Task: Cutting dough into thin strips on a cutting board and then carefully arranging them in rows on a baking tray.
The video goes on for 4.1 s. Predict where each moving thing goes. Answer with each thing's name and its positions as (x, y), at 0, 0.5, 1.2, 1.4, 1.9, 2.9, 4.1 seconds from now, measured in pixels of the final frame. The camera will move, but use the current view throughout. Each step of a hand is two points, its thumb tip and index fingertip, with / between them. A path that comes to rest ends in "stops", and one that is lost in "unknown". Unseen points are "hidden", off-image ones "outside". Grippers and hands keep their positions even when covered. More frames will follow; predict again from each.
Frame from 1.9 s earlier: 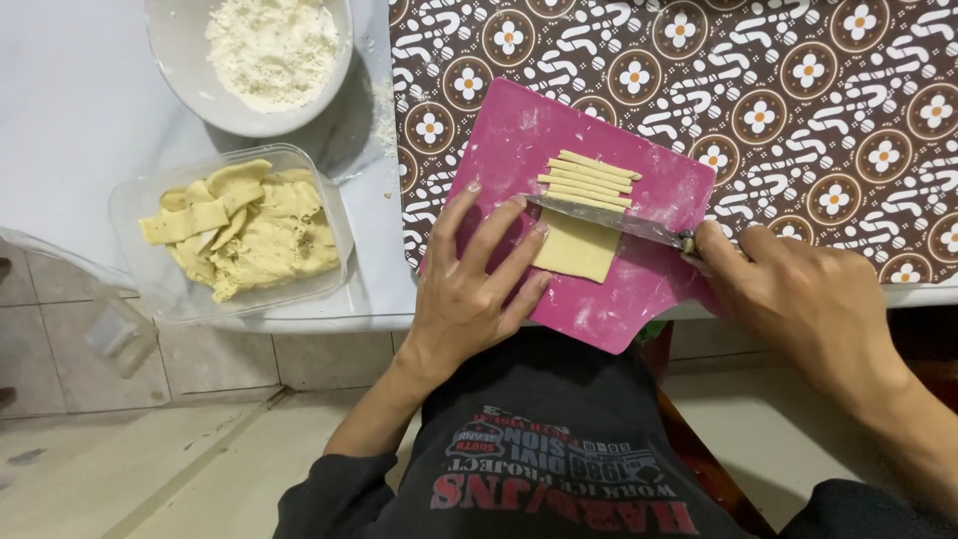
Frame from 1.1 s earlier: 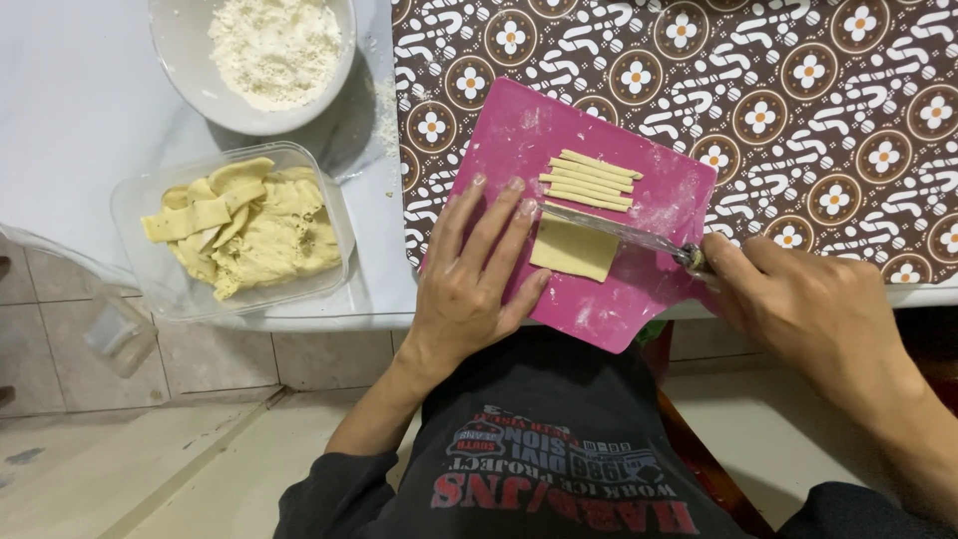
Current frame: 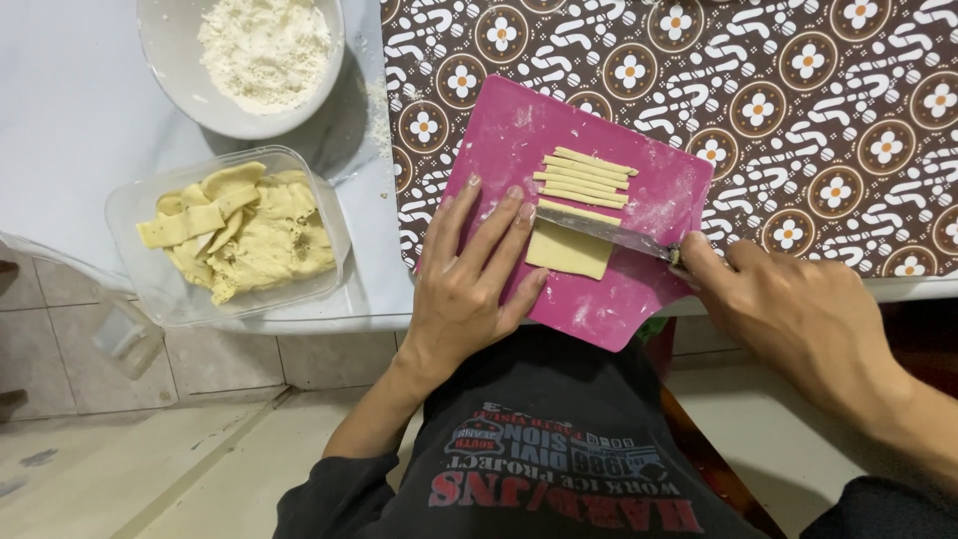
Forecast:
left hand: (548, 266)/(528, 208) (555, 272)/(530, 203) (544, 263)/(514, 211) (546, 265)/(514, 209) (542, 265)/(511, 206) (539, 263)/(514, 207) (537, 257)/(505, 206)
right hand: (739, 268)/(706, 240) (732, 273)/(703, 232) (726, 263)/(692, 228) (760, 265)/(695, 223) (737, 253)/(687, 225) (705, 264)/(690, 231) (715, 284)/(727, 240)

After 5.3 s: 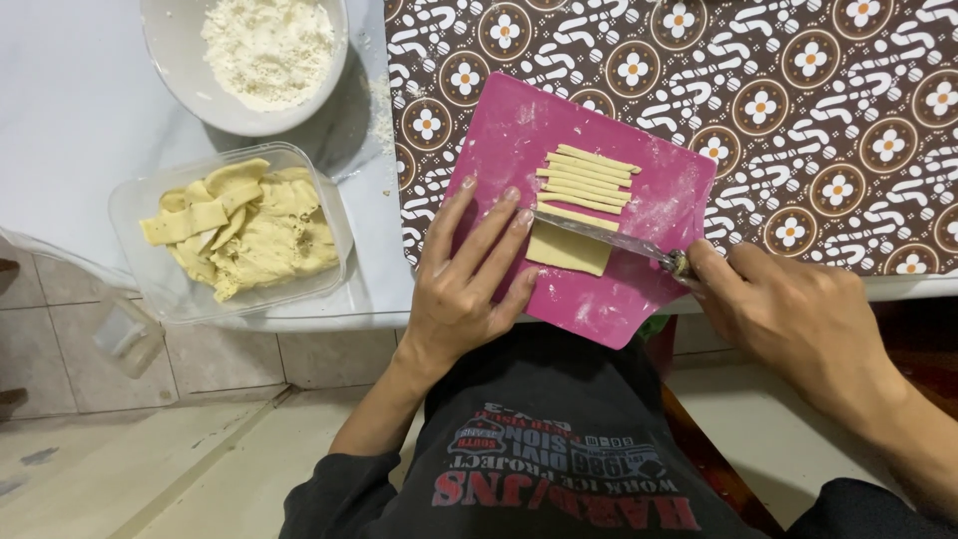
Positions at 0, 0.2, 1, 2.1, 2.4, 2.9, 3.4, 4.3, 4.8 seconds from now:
kitchen knife: (638, 247) (638, 246) (634, 241) (627, 239) (630, 228) (628, 234) (631, 249) stops
right hand: (699, 283)/(703, 249) (709, 279)/(703, 248) (726, 275)/(699, 235) (698, 269)/(688, 238) (745, 249)/(694, 221) (708, 264)/(693, 233) (697, 282)/(696, 256) (705, 270)/(691, 241) (684, 278)/(684, 240)

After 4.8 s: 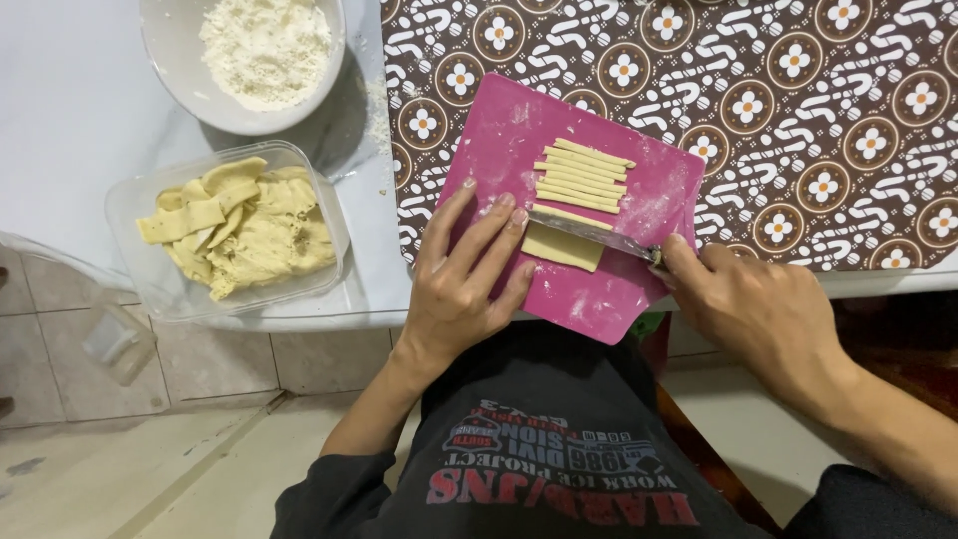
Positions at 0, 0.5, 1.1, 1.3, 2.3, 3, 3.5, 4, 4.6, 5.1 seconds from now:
left hand: (532, 257)/(521, 213) (533, 255)/(521, 214) (532, 264)/(526, 223) (535, 271)/(526, 240) (533, 271)/(525, 234) (536, 269)/(520, 214) (535, 269)/(521, 214) (535, 267)/(520, 221) (537, 266)/(516, 221) (532, 262)/(508, 210)
right hand: (676, 275)/(675, 237) (685, 276)/(685, 244) (681, 280)/(697, 268) (664, 276)/(673, 248) (689, 261)/(683, 240) (686, 282)/(682, 264) (682, 282)/(685, 261) (678, 281)/(679, 241) (682, 283)/(693, 252) (681, 276)/(676, 249)

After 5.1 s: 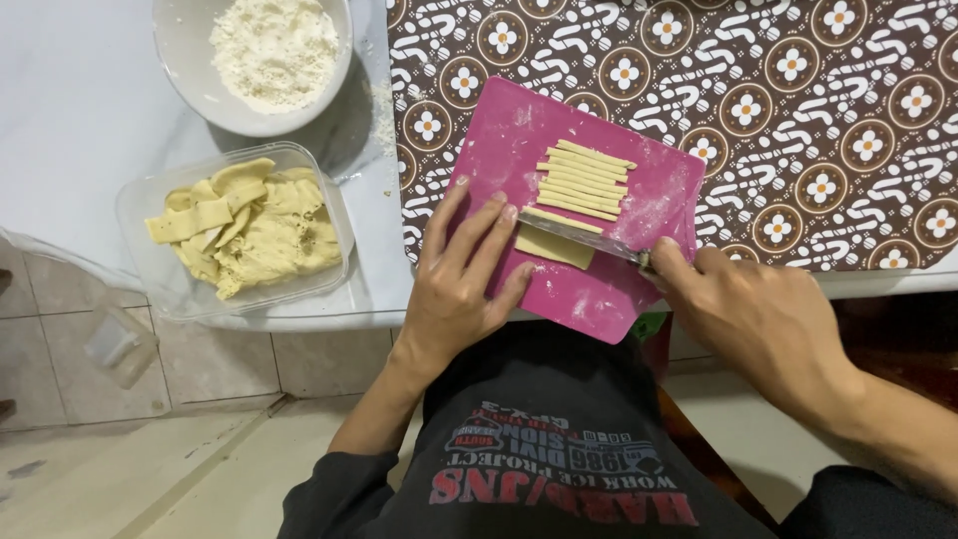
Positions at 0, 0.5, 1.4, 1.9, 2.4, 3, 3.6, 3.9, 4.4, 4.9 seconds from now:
kitchen knife: (609, 246) (603, 242) (615, 242) (691, 208) (710, 196) (692, 257) (688, 265) (685, 256) (666, 265) (617, 258)
left hand: (536, 261)/(512, 210) (533, 275)/(527, 246) (532, 275)/(526, 243) (533, 209)/(534, 180) (540, 208)/(541, 176) (539, 220)/(539, 196) (536, 223)/(536, 202) (536, 227)/(538, 206) (522, 229)/(521, 202) (524, 264)/(521, 221)
right hand: (682, 276)/(677, 249) (676, 273)/(676, 251) (674, 281)/(682, 246) (750, 256)/(766, 234) (771, 250)/(787, 226) (767, 295)/(756, 255) (764, 307)/(763, 273) (757, 294)/(762, 265) (724, 299)/(729, 275) (687, 278)/(682, 265)

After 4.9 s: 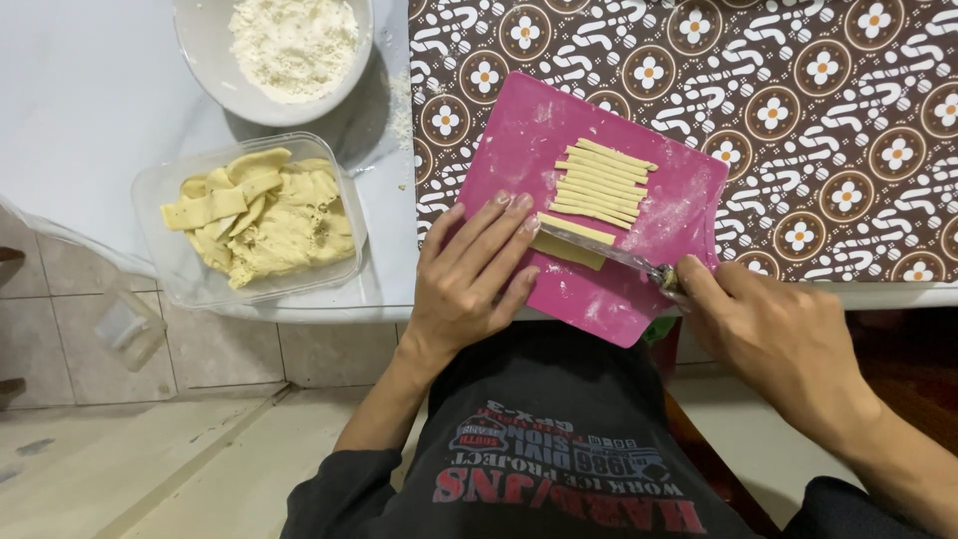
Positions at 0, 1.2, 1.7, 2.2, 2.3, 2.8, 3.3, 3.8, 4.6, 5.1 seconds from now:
kitchen knife: (632, 260) (629, 251) (628, 251) (619, 246) (620, 247) (631, 251) (635, 248) (626, 257) stops
left hand: (539, 264)/(537, 221) (539, 259)/(536, 222) (544, 255)/(533, 212) (530, 261)/(523, 223) (526, 269)/(523, 242) (537, 276)/(537, 243) (537, 277)/(535, 243) (523, 267)/(510, 224) stops
right hand: (703, 284)/(699, 270) (700, 285)/(693, 248) (711, 287)/(696, 248) (676, 285)/(698, 268) (697, 287)/(701, 259) (728, 285)/(713, 268) (708, 284)/(712, 269) (702, 290)/(703, 274) (694, 285)/(690, 262) (702, 289)/(700, 276)

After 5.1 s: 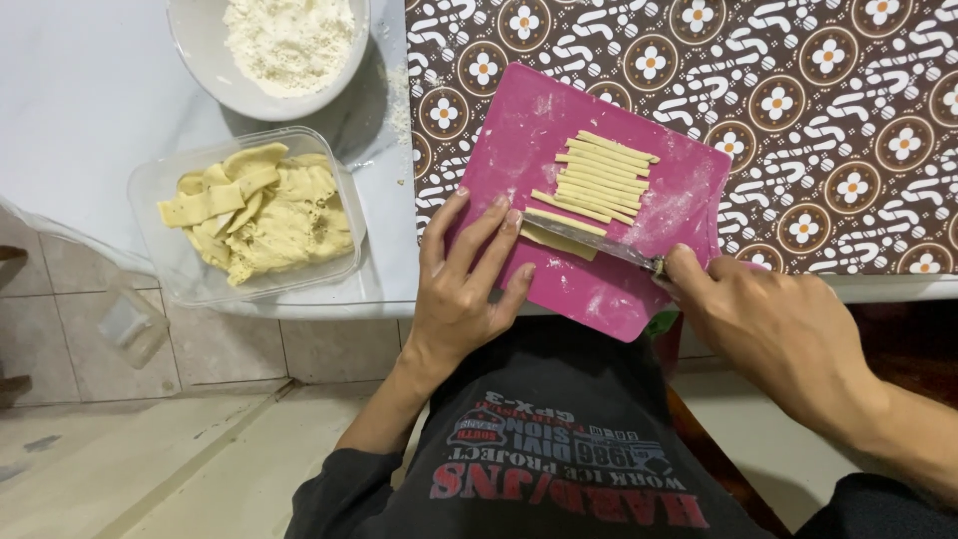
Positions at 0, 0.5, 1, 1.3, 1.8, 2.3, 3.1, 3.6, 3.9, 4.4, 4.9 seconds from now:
kitchen knife: (621, 252) (622, 251) (614, 246) (592, 240) (652, 253) (608, 243) (633, 252) (617, 251) (632, 250) (619, 255) (616, 254)
left hand: (533, 259)/(516, 216) (523, 266)/(521, 234) (524, 265)/(524, 237) (526, 267)/(523, 240) (522, 265)/(520, 234) (522, 266)/(521, 239) (529, 269)/(523, 239) (530, 270)/(522, 241) (529, 269)/(524, 239) (523, 266)/(501, 216) (521, 265)/(503, 218)
right hand: (705, 285)/(703, 271) (707, 286)/(702, 265) (683, 283)/(693, 263) (687, 262)/(656, 234) (733, 299)/(743, 275) (678, 273)/(678, 246) (719, 287)/(709, 262) (708, 282)/(698, 273) (705, 292)/(711, 271) (690, 286)/(687, 263) (682, 282)/(680, 261)

